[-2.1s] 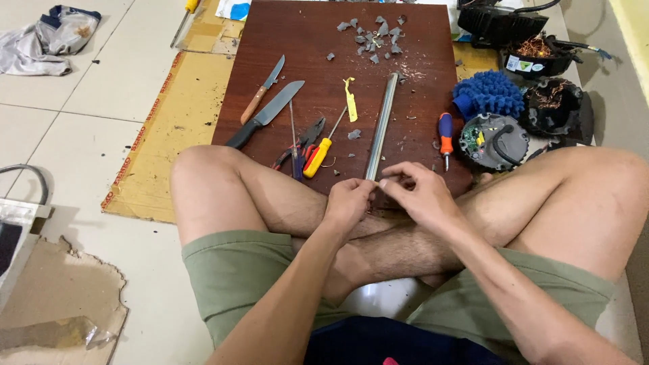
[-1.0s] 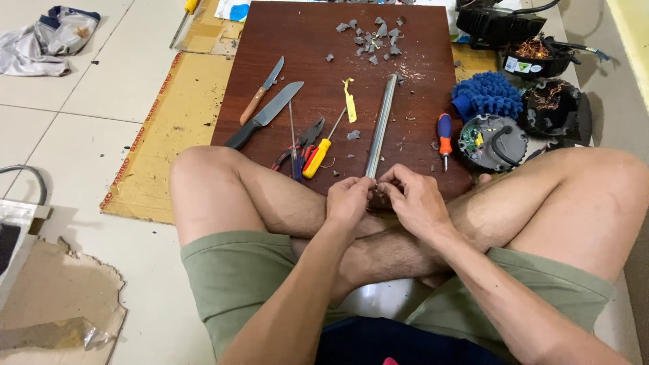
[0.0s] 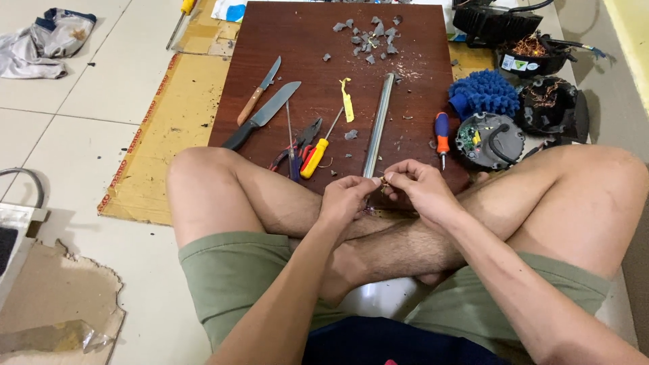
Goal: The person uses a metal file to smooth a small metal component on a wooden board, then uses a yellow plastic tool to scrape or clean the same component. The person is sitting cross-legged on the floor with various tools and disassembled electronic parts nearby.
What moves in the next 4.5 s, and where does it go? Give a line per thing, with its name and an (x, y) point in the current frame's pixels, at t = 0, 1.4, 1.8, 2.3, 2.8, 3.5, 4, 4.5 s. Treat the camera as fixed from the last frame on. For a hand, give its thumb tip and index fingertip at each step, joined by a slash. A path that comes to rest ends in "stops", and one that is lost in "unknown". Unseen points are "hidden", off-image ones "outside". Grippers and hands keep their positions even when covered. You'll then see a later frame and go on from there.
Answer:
right hand: (386, 175)/(385, 172) (388, 182)/(386, 178) (384, 182)/(384, 179) (386, 189)/(379, 185) (394, 178)/(389, 178) (388, 185)/(381, 187) stops

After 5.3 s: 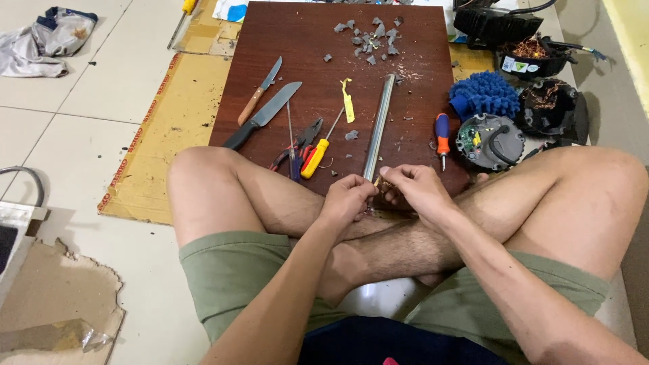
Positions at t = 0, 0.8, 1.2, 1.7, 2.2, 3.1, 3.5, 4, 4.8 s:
small copper wire component with yellow tape: (379, 184) (379, 180) (376, 189) (379, 186) (379, 182) (378, 184) (380, 186) (380, 187) (365, 194)
left hand: (373, 192)/(373, 191) (374, 188)/(373, 190) (375, 184)/(373, 192) (376, 185)/(376, 192) (370, 187)/(372, 189) (374, 186)/(374, 186) (377, 188)/(375, 184) (382, 192)/(376, 184) (365, 176)/(367, 180)
right hand: (383, 172)/(382, 181) (386, 182)/(381, 183) (382, 193)/(382, 190) (387, 189)/(384, 188) (389, 183)/(386, 184) (387, 185)/(380, 184) (385, 186)/(379, 185) (385, 189)/(379, 188) (393, 175)/(389, 174)

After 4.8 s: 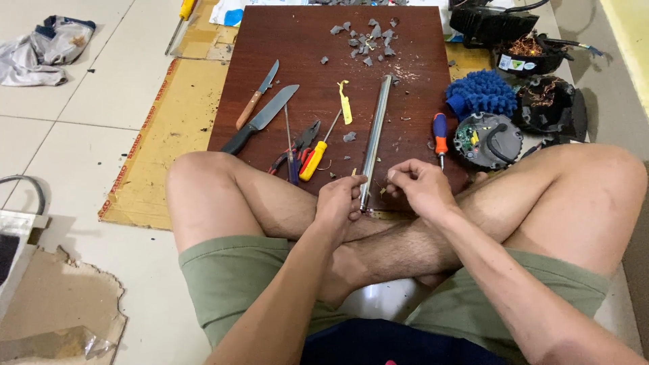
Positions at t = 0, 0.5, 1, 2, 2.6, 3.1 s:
left hand: (363, 178)/(365, 181) (353, 195)/(364, 183) (355, 206)/(363, 188) (349, 201)/(349, 171) (364, 190)/(363, 177) (364, 189)/(361, 178)
right hand: (390, 177)/(386, 176) (558, 94)/(555, 90) (578, 99)/(589, 98) (355, 197)/(365, 205) (378, 184)/(374, 200) (374, 172)/(369, 179)

